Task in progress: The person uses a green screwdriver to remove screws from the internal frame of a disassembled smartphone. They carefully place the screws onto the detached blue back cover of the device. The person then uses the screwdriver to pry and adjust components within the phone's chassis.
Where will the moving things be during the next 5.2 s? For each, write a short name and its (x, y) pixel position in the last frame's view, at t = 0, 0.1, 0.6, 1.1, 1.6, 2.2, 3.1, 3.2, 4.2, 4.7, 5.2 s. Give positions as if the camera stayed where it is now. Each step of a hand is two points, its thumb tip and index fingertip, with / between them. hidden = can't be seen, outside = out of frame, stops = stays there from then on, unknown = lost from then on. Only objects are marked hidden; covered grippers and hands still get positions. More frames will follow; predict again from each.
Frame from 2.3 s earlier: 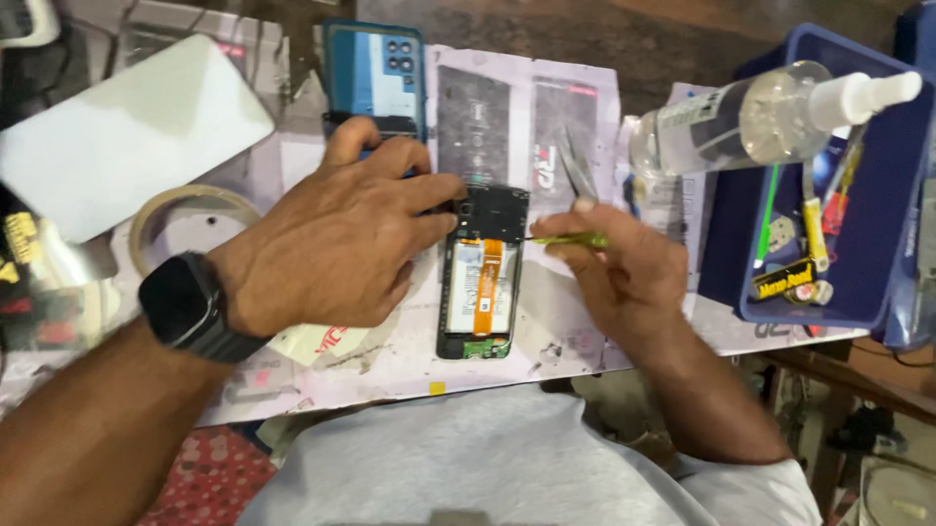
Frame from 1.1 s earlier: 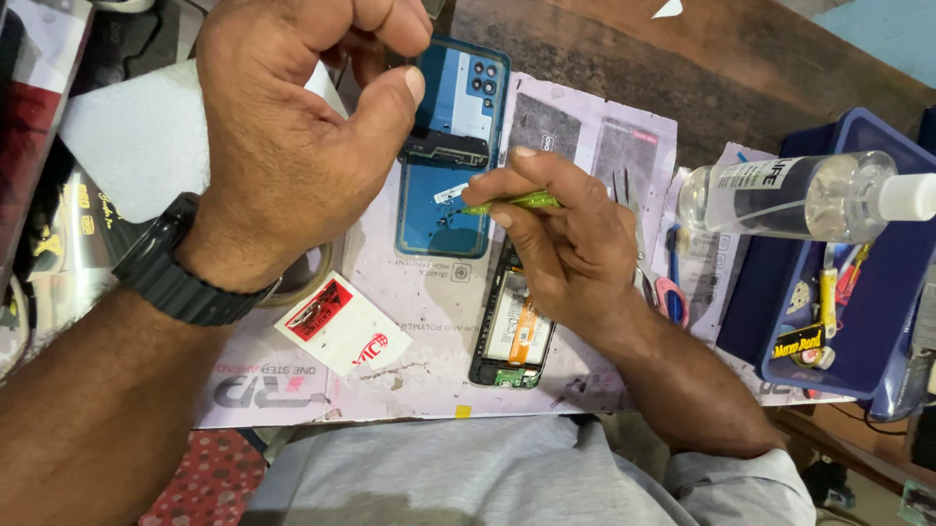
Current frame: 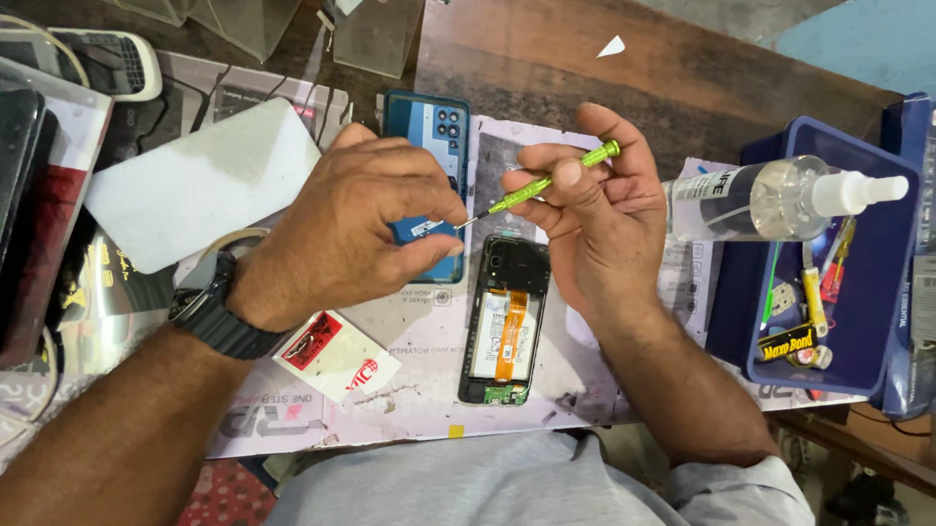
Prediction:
green screwdriver: (544, 183) (543, 183) (553, 188) (587, 228) (592, 230) (590, 232) (585, 315) (573, 310) (555, 299) (527, 298) (526, 290)
left hand: (451, 249)/(455, 225) (450, 243)/(455, 225) (448, 238)/(449, 234) (475, 260)/(465, 250) (480, 264)/(471, 254) (484, 265)/(465, 256) (431, 224)/(429, 219) (422, 215)/(422, 213) (414, 207)/(418, 208) (418, 212)/(426, 207) (431, 359)/(456, 345)
right hand: (575, 167)/(585, 111) (575, 167)/(585, 111) (588, 174)/(596, 125) (613, 227)/(656, 158) (618, 233)/(664, 164) (611, 237)/(656, 169) (584, 322)/(620, 287) (575, 315)/(600, 278) (548, 307)/(569, 268) (516, 341)/(541, 280) (520, 313)/(537, 267)

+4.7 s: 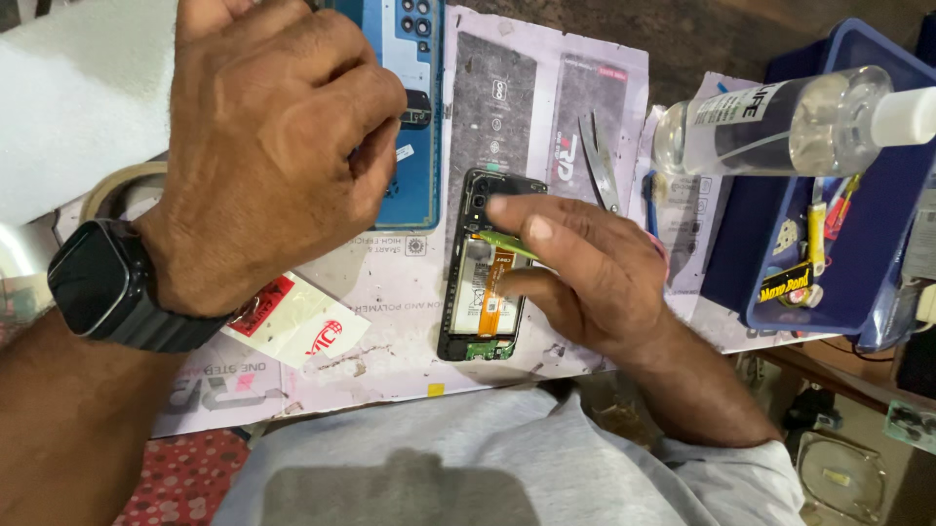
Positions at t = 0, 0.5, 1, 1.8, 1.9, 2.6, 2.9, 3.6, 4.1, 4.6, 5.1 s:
green screwdriver: (512, 245) (511, 234) (500, 235) (489, 235) (495, 230) (502, 230) (497, 231) (496, 227) hidden hidden hidden
opened black smartphone with exposed battery: (490, 267) (492, 263) (495, 265) (495, 263) (495, 263) (497, 263) (495, 263) (495, 262) (490, 277) (489, 286) (488, 290)
left hand: (372, 126)/(382, 120) (395, 311)/(427, 292) (391, 314)/(438, 282) (390, 320)/(458, 268) (390, 316)/(453, 272) (388, 314)/(461, 267) (388, 315)/(461, 266) (389, 312)/(460, 263) (383, 317)/(425, 292) (380, 323)/(396, 300) (380, 319)/(382, 295)
right hand: (496, 295)/(532, 226) (503, 260)/(527, 206) (509, 256)/(517, 225) (506, 257)/(512, 219) (491, 249)/(513, 209) (491, 252)/(517, 206) (488, 246)/(516, 201) (557, 258)/(531, 238) (516, 222)/(538, 216) (501, 222)/(527, 216) (500, 206)/(529, 212)

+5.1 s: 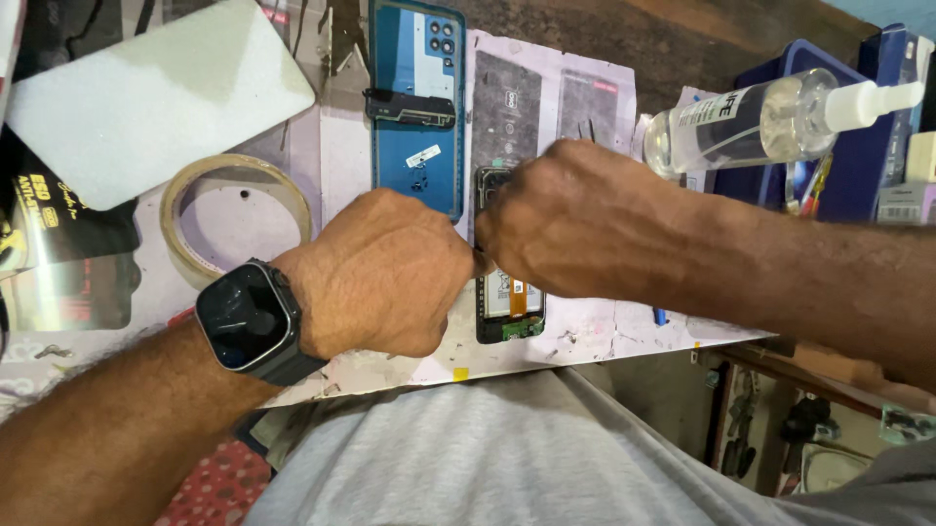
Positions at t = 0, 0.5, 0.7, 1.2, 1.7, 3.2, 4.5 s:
opened black smartphone with exposed battery: (509, 278) (510, 278) (508, 264) (512, 265) (512, 255) (509, 251) (517, 252)
left hand: (414, 308)/(412, 290) (418, 306)/(420, 286) (418, 306)/(453, 279) (419, 304)/(478, 268) (420, 294)/(489, 252) (416, 297)/(472, 253) (437, 326)/(458, 262)
right hand: (516, 202)/(540, 208) (525, 211)/(533, 212) (537, 217)/(550, 213) (532, 220)/(537, 220) (560, 184)/(552, 170) (545, 189)/(534, 171) (548, 149)/(519, 139)

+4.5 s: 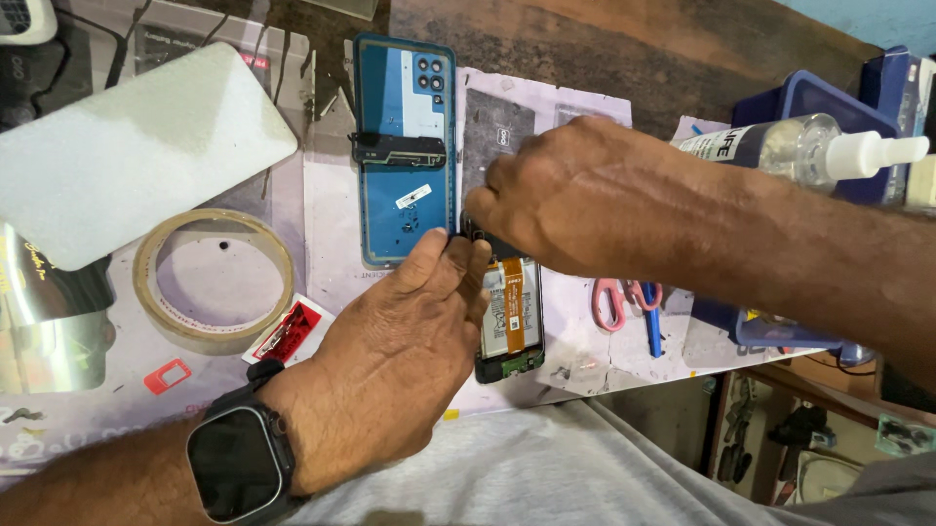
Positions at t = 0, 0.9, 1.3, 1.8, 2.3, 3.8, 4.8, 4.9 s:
left hand: (426, 374)/(448, 306) (430, 375)/(474, 269) (429, 373)/(468, 272) (426, 370)/(473, 270) (430, 373)/(468, 276) (434, 371)/(468, 277) (444, 354)/(476, 275) (442, 358)/(478, 277)
right hand: (537, 197)/(508, 187) (525, 209)/(515, 204) (537, 222)/(535, 214) (532, 225)/(522, 213) (523, 229)/(502, 224) (563, 241)/(525, 223) (553, 242)/(513, 219) (556, 242)/(513, 224)

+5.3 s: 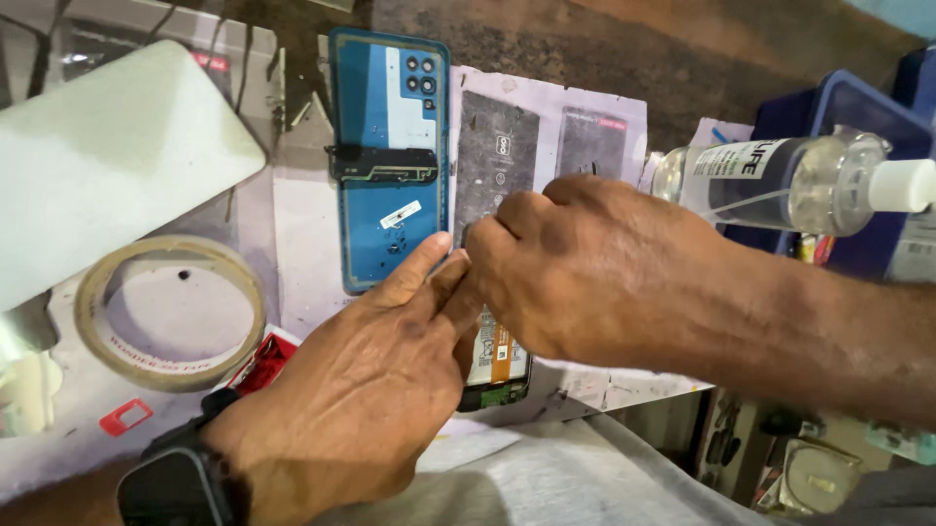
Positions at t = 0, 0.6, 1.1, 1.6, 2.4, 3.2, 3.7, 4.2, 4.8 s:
green screwdriver: hidden hidden hidden hidden (539, 207) (582, 238) (597, 230) stops
opened black smartphone with exposed battery: (496, 343) (501, 315) (503, 317) (499, 316) (508, 317) (517, 327) (521, 355) (514, 358) (510, 354)
left hand: (409, 410)/(461, 312) (413, 403)/(467, 297) (403, 408)/(462, 295) (403, 407)/(468, 298) (419, 399)/(472, 291) (520, 392)/(519, 315) (507, 298)/(517, 270) (490, 292)/(500, 280) (487, 291)/(499, 282)
right hand: (536, 278)/(535, 256) (554, 247)/(521, 241) (568, 268)/(539, 236) (548, 257)/(535, 244) (563, 226)/(574, 204) (543, 284)/(556, 265) (556, 291)/(565, 265) (552, 295)/(564, 264) (546, 292)/(561, 262)

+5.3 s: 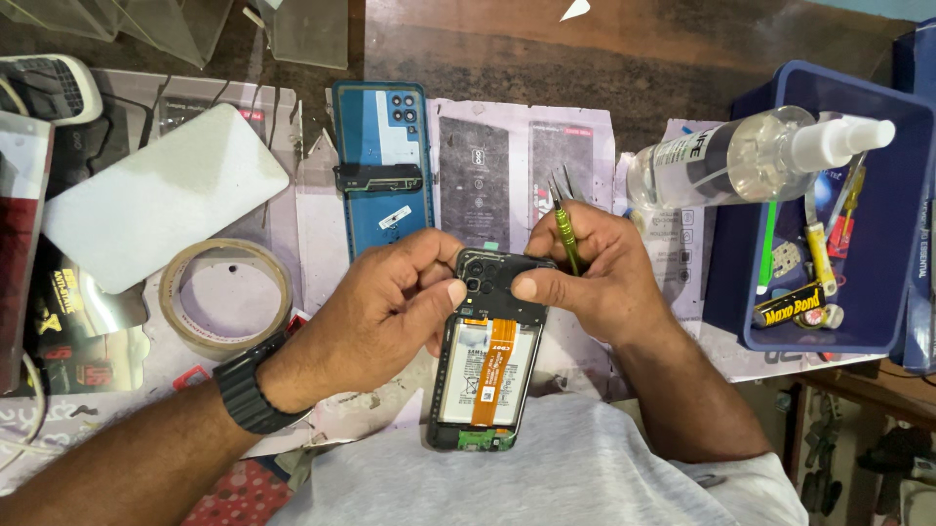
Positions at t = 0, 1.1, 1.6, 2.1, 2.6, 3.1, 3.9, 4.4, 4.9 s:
green screwdriver: (565, 229) (563, 231) (566, 229) (571, 231) (569, 230) (578, 223) (590, 229) (599, 242) (581, 248)
opened black smartphone with exposed battery: (488, 351) (487, 353) (489, 354) (486, 349) (487, 341) (492, 336) (490, 330) (492, 328) (488, 337)
left hand: (459, 290)/(472, 285) (459, 292)/(471, 291) (457, 288)/(469, 288) (457, 287)/(466, 287) (455, 286)/(468, 282) (460, 278)/(471, 281) (457, 276)/(471, 280) (458, 280)/(474, 283) (480, 306)/(482, 302)
right hand: (522, 285)/(537, 258) (522, 285)/(536, 257) (534, 283)/(535, 263) (530, 283)/(532, 257) (528, 276)/(531, 258) (531, 266)/(537, 246) (537, 268)/(549, 255) (542, 279)/(558, 260) (532, 276)/(542, 253)

